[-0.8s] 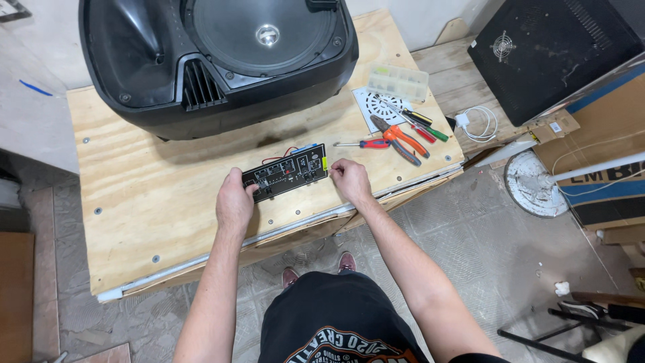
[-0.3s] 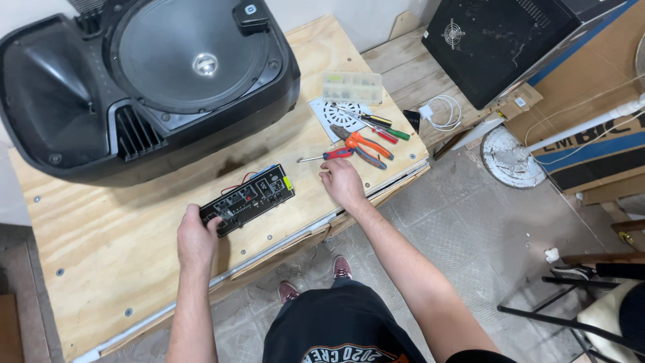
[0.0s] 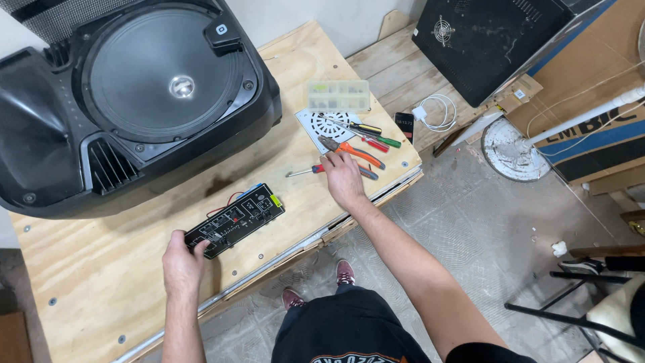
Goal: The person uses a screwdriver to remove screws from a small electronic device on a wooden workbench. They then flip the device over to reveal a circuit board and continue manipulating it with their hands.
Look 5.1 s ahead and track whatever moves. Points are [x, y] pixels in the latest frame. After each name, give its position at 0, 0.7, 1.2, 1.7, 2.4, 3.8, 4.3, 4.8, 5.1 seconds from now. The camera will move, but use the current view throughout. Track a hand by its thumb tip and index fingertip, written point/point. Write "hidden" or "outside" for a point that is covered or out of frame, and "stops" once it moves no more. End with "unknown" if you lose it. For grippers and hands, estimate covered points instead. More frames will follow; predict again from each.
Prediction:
black amplifier control panel with circuit board: [234, 221] [232, 223] [238, 220] [236, 221] [235, 224] [176, 266] [113, 303] [109, 298] [91, 309]
red and blue handled screwdriver: [313, 169] [338, 164] [342, 171] stops
left hand: [207, 242]/[189, 239] [204, 244]/[187, 241] [208, 244]/[193, 241] [207, 243]/[192, 243] [204, 239]/[195, 236] [169, 311]/[160, 301] [134, 339]/[125, 343] [135, 330]/[125, 334] [115, 343]/[113, 344]
right hand: [327, 170]/[321, 160] [336, 180]/[344, 167] [275, 193]/[273, 184] [266, 186]/[262, 182] [272, 191]/[269, 190] [212, 221]/[212, 211] [92, 321]/[93, 297] [92, 311]/[97, 282] [94, 307]/[96, 276]

